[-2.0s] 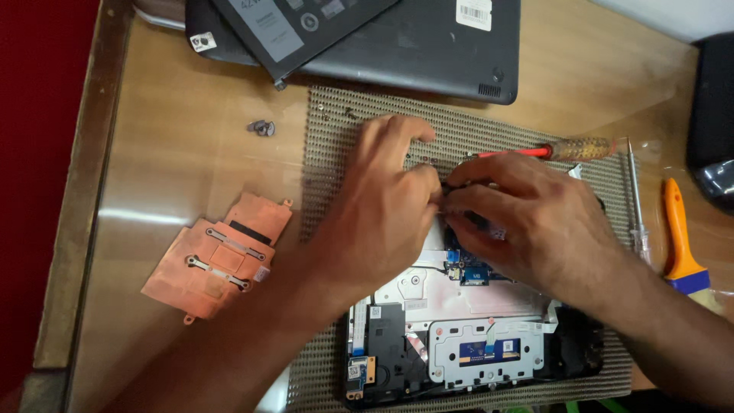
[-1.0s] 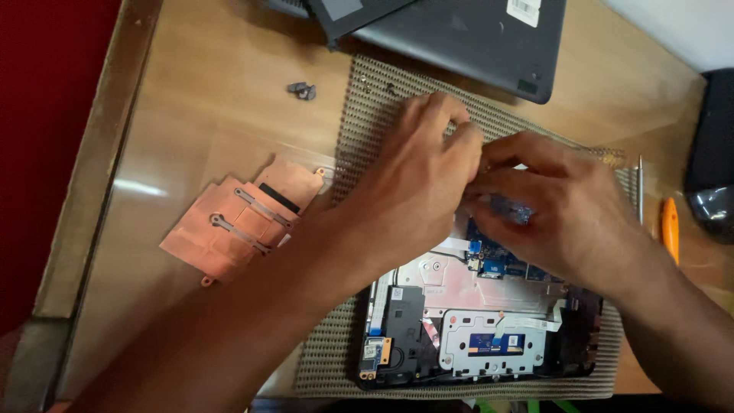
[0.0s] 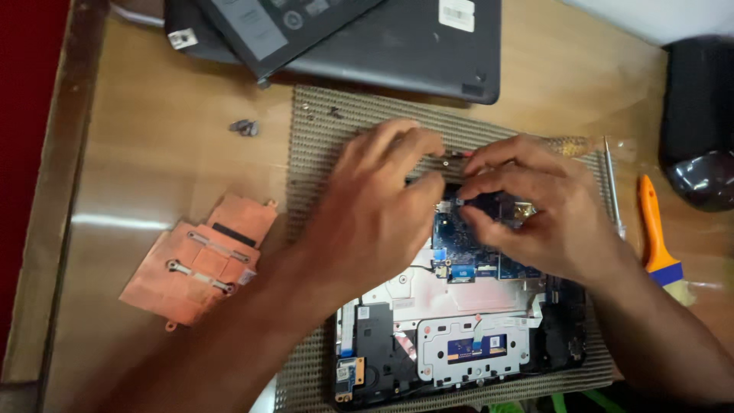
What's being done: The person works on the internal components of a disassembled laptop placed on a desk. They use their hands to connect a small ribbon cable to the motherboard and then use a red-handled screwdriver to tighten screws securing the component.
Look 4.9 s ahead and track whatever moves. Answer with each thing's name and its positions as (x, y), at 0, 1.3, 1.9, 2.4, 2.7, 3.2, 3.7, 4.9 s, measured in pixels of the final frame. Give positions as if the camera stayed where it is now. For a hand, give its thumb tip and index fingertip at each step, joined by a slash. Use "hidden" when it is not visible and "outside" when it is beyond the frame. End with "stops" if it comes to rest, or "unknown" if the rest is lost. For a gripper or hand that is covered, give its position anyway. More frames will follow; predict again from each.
small black ribbon cable with silver connector: (453, 198) (432, 206) (430, 205) (427, 210) (427, 210) (433, 204) (443, 197) (442, 200)
left hand: (430, 197)/(431, 191) (427, 200)/(414, 203) (420, 205)/(416, 207) (416, 201)/(415, 202) (419, 200)/(414, 202) (426, 204)/(416, 205) (423, 196)/(419, 202) (424, 205)/(427, 197)
right hand: (460, 211)/(461, 192) (437, 215)/(439, 199) (439, 215)/(434, 200) (436, 211)/(427, 205) (437, 206)/(428, 207) (441, 210)/(435, 200) (449, 214)/(446, 197) (442, 220)/(442, 194)

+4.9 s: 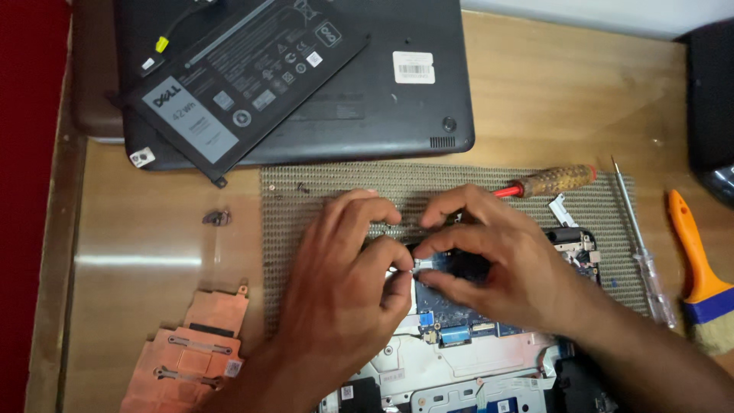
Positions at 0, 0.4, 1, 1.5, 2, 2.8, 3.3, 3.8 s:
left hand: (398, 270)/(397, 266) (403, 268)/(403, 265) (388, 277)/(397, 262) (392, 269)/(396, 269) (390, 264)/(392, 270) stops

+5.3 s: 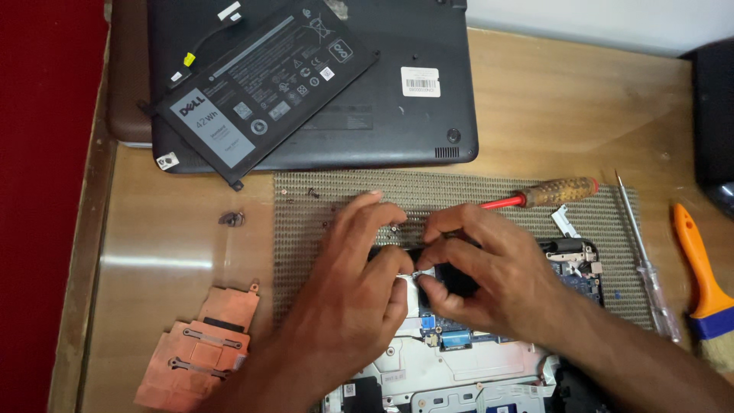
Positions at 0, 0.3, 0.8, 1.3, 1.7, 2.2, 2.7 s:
small black ribbon cable with silver connector: (420, 273) (418, 274) (414, 279) (404, 288) (400, 271) (447, 295) (442, 300)
left hand: (395, 274)/(403, 273) (396, 269)/(396, 275) (397, 270)/(394, 274) (399, 276)/(400, 276) (397, 277)/(405, 264) (456, 307)/(449, 291) (449, 297)/(444, 287)
right hand: (420, 276)/(424, 261) (420, 286)/(418, 262) (419, 291)/(419, 274) (398, 297)/(406, 283) (412, 301)/(413, 290) (461, 289)/(462, 294) (450, 315)/(455, 296)

